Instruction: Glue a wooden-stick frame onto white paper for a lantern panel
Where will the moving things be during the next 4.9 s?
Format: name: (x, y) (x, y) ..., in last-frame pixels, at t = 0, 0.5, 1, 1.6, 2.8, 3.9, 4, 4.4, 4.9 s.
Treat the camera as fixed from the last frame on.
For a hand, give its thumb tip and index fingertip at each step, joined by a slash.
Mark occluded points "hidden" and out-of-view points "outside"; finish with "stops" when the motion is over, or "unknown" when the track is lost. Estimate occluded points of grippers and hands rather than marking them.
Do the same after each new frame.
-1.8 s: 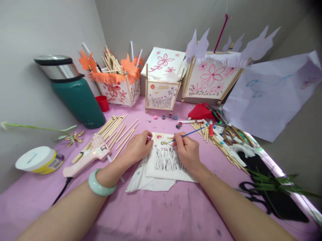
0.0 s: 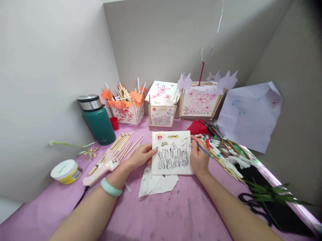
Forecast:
painted white paper panel: (172, 153) (166, 144) (173, 140) (172, 140) (160, 150) (160, 153) stops
blue paintbrush: (201, 147) (195, 150) (203, 147) (201, 147) (190, 151) (205, 137) (212, 136) (203, 146) (203, 146)
left hand: (159, 149)/(160, 149) (153, 142)/(154, 141) (158, 150)/(158, 152) (159, 150)/(159, 154) (144, 135)/(146, 130) (147, 137)/(146, 131) stops
right hand: (194, 141)/(190, 138) (187, 143)/(183, 142) (193, 140)/(191, 141) (193, 141)/(190, 140) (181, 148)/(179, 152) (201, 133)/(192, 133) (201, 132)/(192, 134) (190, 141)/(188, 142) (188, 142)/(186, 143)

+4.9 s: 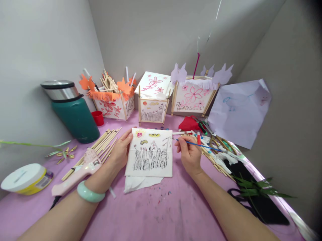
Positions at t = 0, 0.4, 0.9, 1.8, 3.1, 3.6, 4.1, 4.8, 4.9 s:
blue paintbrush: (196, 145) (196, 145) (197, 144) (196, 147) (195, 148) (197, 149) (196, 149) (192, 150) (190, 150)

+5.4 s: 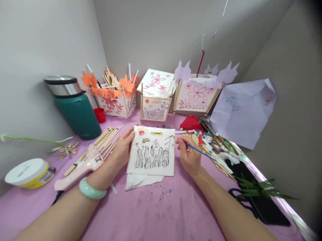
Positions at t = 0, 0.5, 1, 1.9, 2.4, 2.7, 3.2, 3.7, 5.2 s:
painted white paper panel: (152, 151) (152, 151) (152, 150) (151, 150) (151, 151) (152, 151) (152, 151) (152, 151) (155, 137)
blue paintbrush: (195, 149) (198, 149) (198, 149) (198, 149) (197, 148) (197, 148) (195, 145) (190, 145) (188, 147)

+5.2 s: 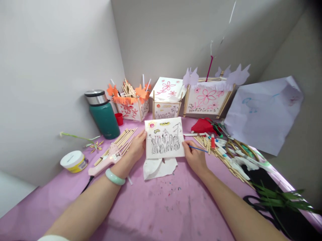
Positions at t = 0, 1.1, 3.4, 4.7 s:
painted white paper panel: (165, 138) (145, 118) (144, 112) (144, 112)
blue paintbrush: (197, 148) (203, 150) (183, 167) (175, 152)
stained white tissue: (159, 168) (159, 168) (177, 150) (167, 132)
left hand: (149, 132)/(152, 129) (137, 131)/(137, 130) (172, 140)/(173, 143) (164, 134)/(162, 140)
right hand: (184, 143)/(182, 146) (193, 140)/(188, 140) (173, 155)/(168, 152) (173, 147)/(173, 158)

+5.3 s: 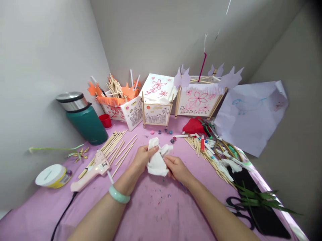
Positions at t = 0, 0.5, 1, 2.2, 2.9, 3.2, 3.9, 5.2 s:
blue paintbrush: (165, 159) (178, 151) (180, 151) (177, 138) (176, 131) (182, 134) (166, 138) (175, 136)
stained white tissue: (158, 159) (153, 155) (153, 157) (156, 174) stops
left hand: (158, 146)/(156, 150) (149, 144)/(154, 145) unknown
right hand: (162, 158)/(164, 167) (170, 151)/(171, 150) (172, 150)/(174, 153) (173, 141)/(175, 140) (173, 132)/(176, 137) (178, 135)/(180, 136) (170, 139)/(168, 137) (174, 136)/(174, 137)

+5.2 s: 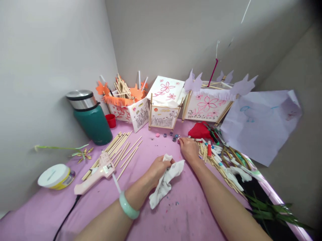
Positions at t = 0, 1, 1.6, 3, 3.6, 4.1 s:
blue paintbrush: (181, 140) (192, 149) stops
stained white tissue: (166, 179) (174, 163) (161, 175) (158, 178) (158, 178) (167, 173)
pink hot glue gun: (99, 172) (99, 172) (99, 172) (91, 165) (94, 162) (94, 170)
left hand: (173, 167)/(175, 165) (177, 159)/(179, 153) (161, 166)/(161, 164) (89, 170)/(88, 165) (98, 166)/(98, 160) (164, 169)/(165, 169)
right hand: (181, 140)/(180, 141) (176, 161)/(173, 158) (165, 175)/(161, 165) (164, 178)/(158, 169) (164, 178)/(159, 169) (171, 178)/(168, 163)

